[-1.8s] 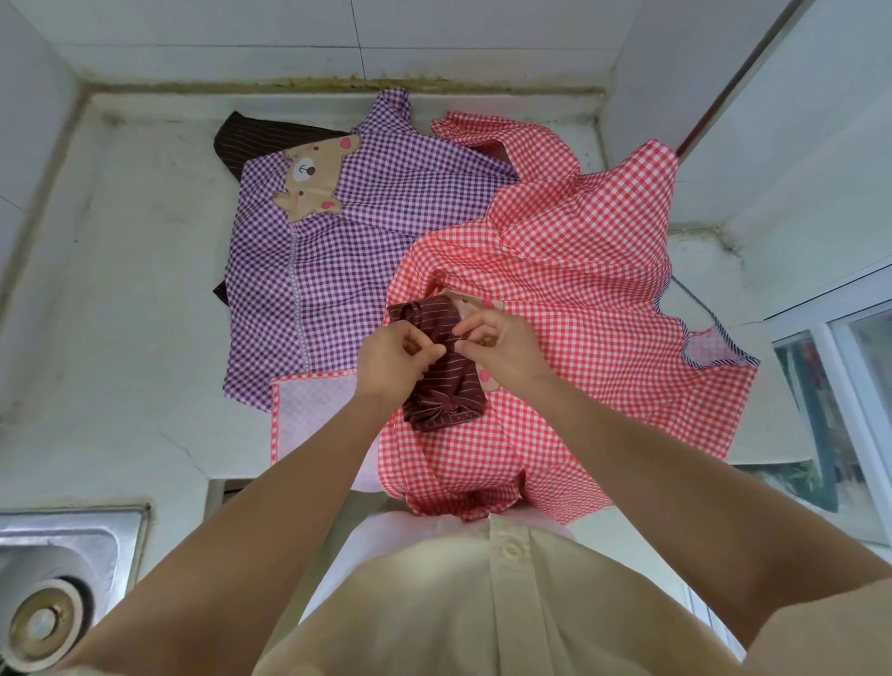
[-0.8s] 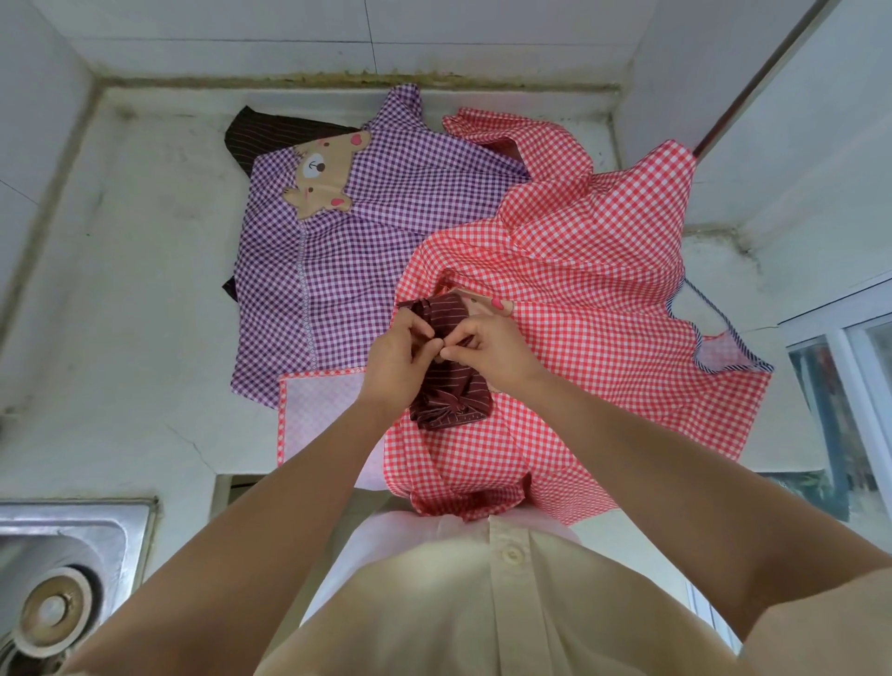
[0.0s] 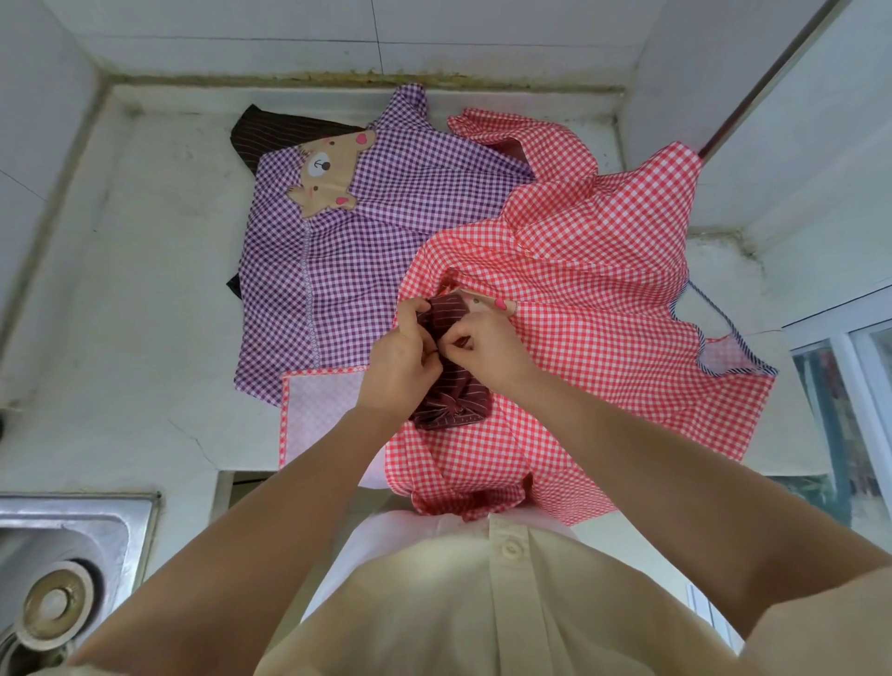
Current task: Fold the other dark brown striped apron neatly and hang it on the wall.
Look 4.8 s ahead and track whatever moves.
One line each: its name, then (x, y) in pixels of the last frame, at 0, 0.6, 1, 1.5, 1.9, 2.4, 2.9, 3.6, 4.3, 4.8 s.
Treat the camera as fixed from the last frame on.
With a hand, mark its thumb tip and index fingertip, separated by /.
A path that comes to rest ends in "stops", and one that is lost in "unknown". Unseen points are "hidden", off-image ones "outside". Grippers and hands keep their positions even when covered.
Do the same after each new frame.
maroon striped apron: (452, 371) (448, 367) (443, 365) (433, 364) (454, 308) (616, 378) (861, 435) outside outside outside
left hand: (432, 355)/(424, 309) (434, 355)/(434, 346) (424, 364)/(414, 365) (408, 355)/(408, 365) (395, 274)/(420, 306) (649, 374)/(629, 361) outside outside outside outside
right hand: (439, 349)/(434, 350) (450, 346)/(442, 353) (462, 347)/(449, 339) (471, 382)/(436, 338) (455, 298)/(451, 297) (653, 385)/(641, 361) outside outside outside unknown

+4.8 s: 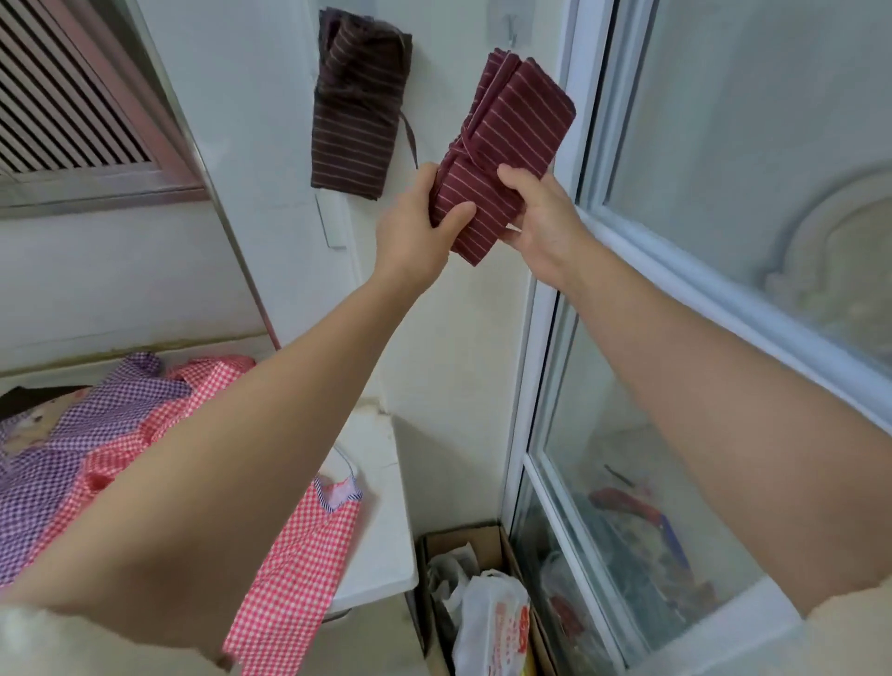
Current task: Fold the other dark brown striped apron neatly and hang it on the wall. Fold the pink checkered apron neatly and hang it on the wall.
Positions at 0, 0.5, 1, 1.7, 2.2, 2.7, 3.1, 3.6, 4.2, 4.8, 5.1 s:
maroon striped apron: (499, 153) (543, 16) outside (529, 34) (520, 69) (520, 73) (520, 73) hidden hidden hidden hidden
pink checkered apron: (279, 571) (279, 571) (279, 571) (279, 571) (279, 571) (279, 571) (279, 571) (160, 510) (158, 503) (155, 579) outside
left hand: (474, 201)/(458, 185) (484, 49)/(458, 43) (476, 4)/outside (506, 22)/(484, 5) (492, 54)/(479, 49) (481, 152)/(457, 136) (359, 360)/(364, 367) (161, 549)/(165, 527) (210, 443)/(187, 388) (179, 561)/(173, 564) outside
right hand: (498, 172)/(497, 157) (536, 28)/(550, 8) outside (535, 21)/(527, 26) (531, 56)/(523, 63) (492, 185)/(483, 191) (391, 367)/(389, 371) (252, 520)/(262, 506) (315, 518)/(338, 500) (327, 575)/(320, 584) outside

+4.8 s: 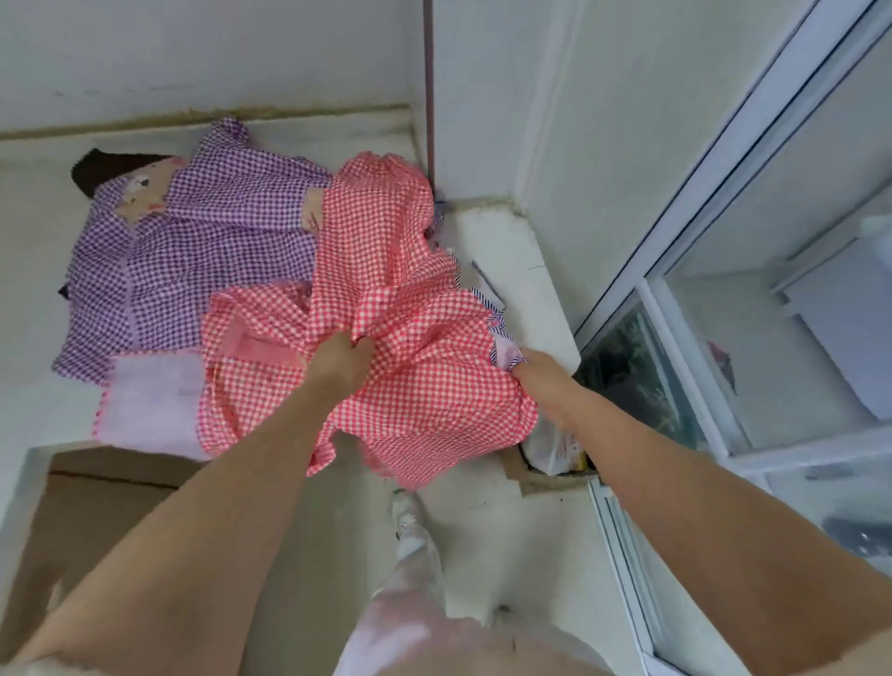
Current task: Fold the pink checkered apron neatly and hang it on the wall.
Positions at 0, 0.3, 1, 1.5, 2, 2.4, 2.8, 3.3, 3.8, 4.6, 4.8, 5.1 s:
pink checkered apron: (383, 342) (449, 499) outside (500, 644) outside outside outside outside outside outside outside outside
left hand: (365, 336)/(348, 341) (450, 522)/(428, 514) (465, 589)/(461, 572) (294, 472)/(314, 455) (343, 587)/(344, 572) (371, 575)/(365, 572) (347, 568)/(357, 574) (482, 586)/(450, 565) (466, 583)/(423, 579) (305, 577)/(314, 543) outside (338, 619)/outside
right hand: (506, 362)/(494, 370) (517, 484)/(523, 499) (505, 642)/(481, 602) (572, 443)/(582, 435) (535, 541)/(536, 547) (481, 506)/(496, 507) (513, 546)/(515, 575) (477, 591)/(473, 576) (475, 523)/(483, 522) (518, 515)/(504, 512) (592, 654)/outside (490, 583)/(477, 651)

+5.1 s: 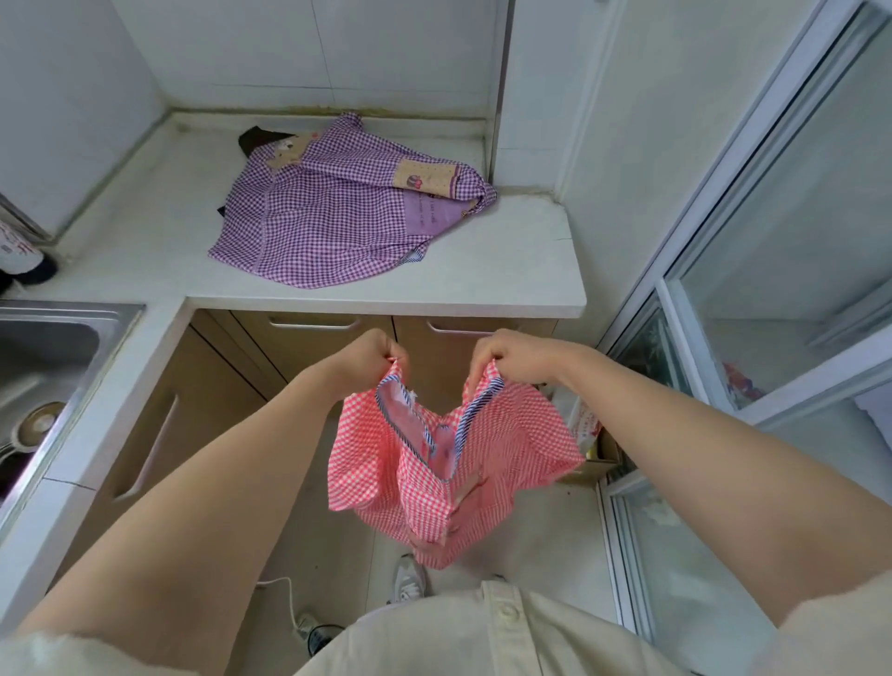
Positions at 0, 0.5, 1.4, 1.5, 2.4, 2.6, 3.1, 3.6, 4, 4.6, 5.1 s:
pink checkered apron: (443, 474) (443, 446) (456, 421) (458, 419) (333, 329) (319, 309) (338, 276) (349, 257) (364, 224) (292, 200) (311, 215)
left hand: (383, 378)/(402, 390) (441, 358)/(452, 349) (387, 355)/(388, 373) (354, 356)/(361, 371) (342, 247)/(352, 261) (322, 218)/(326, 231) (308, 189)/(286, 116) (330, 159)/(327, 171) (298, 130)/(294, 143) (274, 136)/(274, 114) (313, 200)/(327, 182)
right hand: (486, 377)/(470, 397) (438, 361)/(423, 327) (461, 340)/(468, 348) (462, 336)/(468, 347) (363, 319)/(372, 295) (354, 322)/(375, 313) (351, 219)/(352, 222) (376, 250)/(386, 239) (389, 153)/(393, 169) (322, 143)/(331, 154) (330, 170)/(339, 181)

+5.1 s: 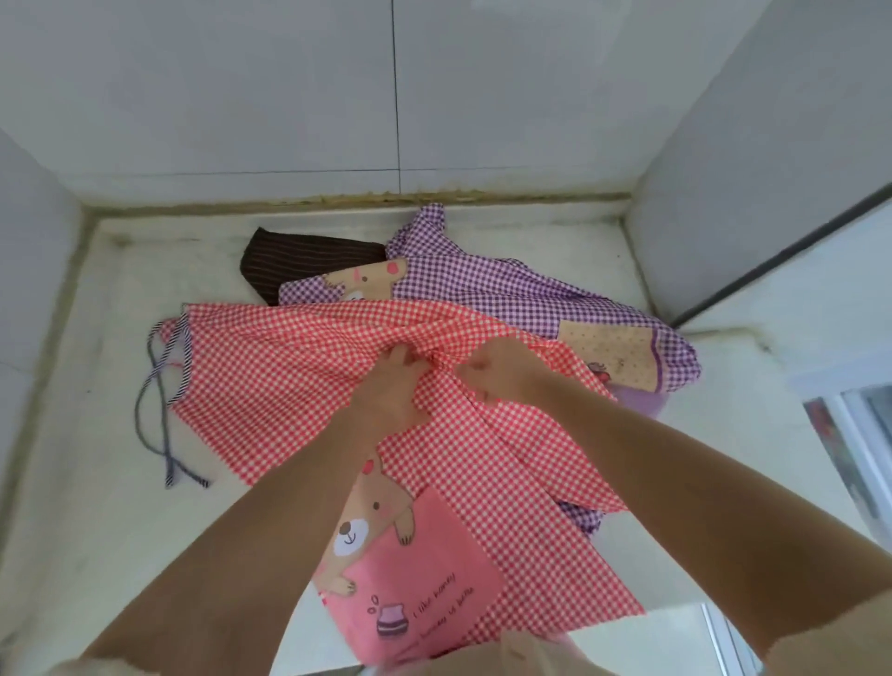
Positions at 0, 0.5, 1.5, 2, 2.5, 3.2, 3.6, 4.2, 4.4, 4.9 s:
pink checkered apron: (439, 453) (436, 442) (406, 428) (411, 442) (417, 441) (442, 446) (493, 448) (452, 449) (458, 444) (467, 456)
left hand: (429, 415)/(432, 361) (440, 449)/(426, 368) (303, 584)/(256, 610) (277, 654)/outside (355, 637)/(345, 645) (399, 611)/(396, 591) (460, 503)/(427, 495) (546, 426)/(538, 426) (539, 409)/(528, 410) (507, 402)/(492, 384)
right hand: (458, 369)/(472, 384) (506, 514)/(503, 496) (481, 552)/(479, 528) (513, 566)/(512, 545) (526, 566)/(523, 557) (585, 592)/(565, 554) (581, 452)/(569, 449) (657, 514)/(652, 486) (713, 529)/(717, 508) (709, 372)/(694, 375)

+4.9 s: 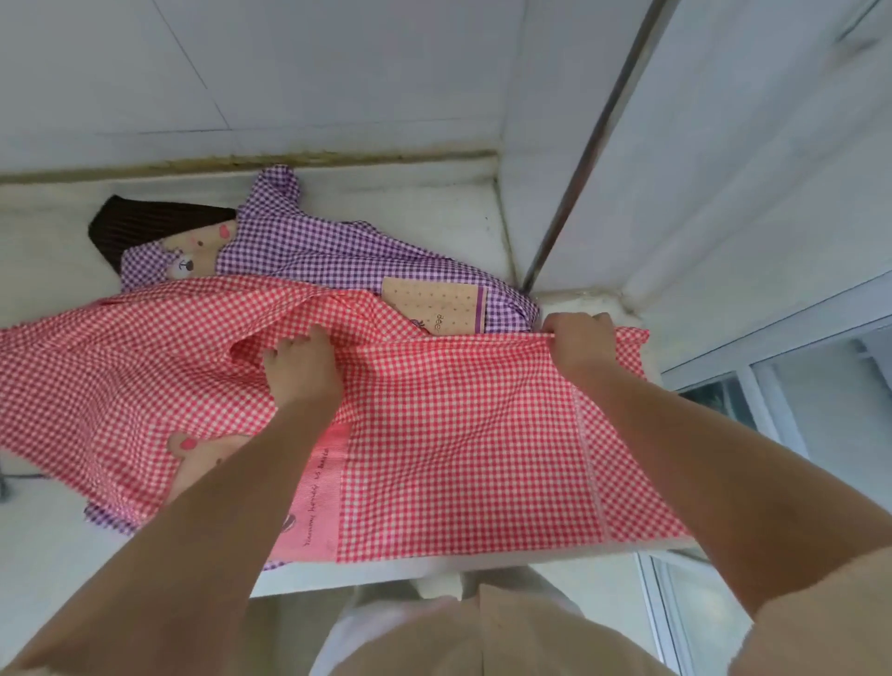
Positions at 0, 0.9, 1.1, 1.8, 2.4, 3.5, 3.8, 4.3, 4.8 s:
pink checkered apron: (348, 425) (362, 409) (359, 414) (375, 401) (340, 395) (342, 377) stops
left hand: (325, 362)/(311, 344) (537, 399)/(535, 354) (505, 399)/(497, 372) (200, 366)/(191, 337) (209, 328)/(149, 266) (189, 412)/(144, 378) (255, 451)/(221, 412) (264, 477)/(229, 440) (94, 502)/(91, 483)
right hand: (548, 331)/(540, 335) (560, 411)/(573, 364) (566, 400)/(572, 356) (360, 310)/(383, 275) (281, 219)/(281, 200) (278, 344)/(269, 304) (321, 457)/(334, 402) (374, 428)/(392, 374) (244, 478)/(248, 444)

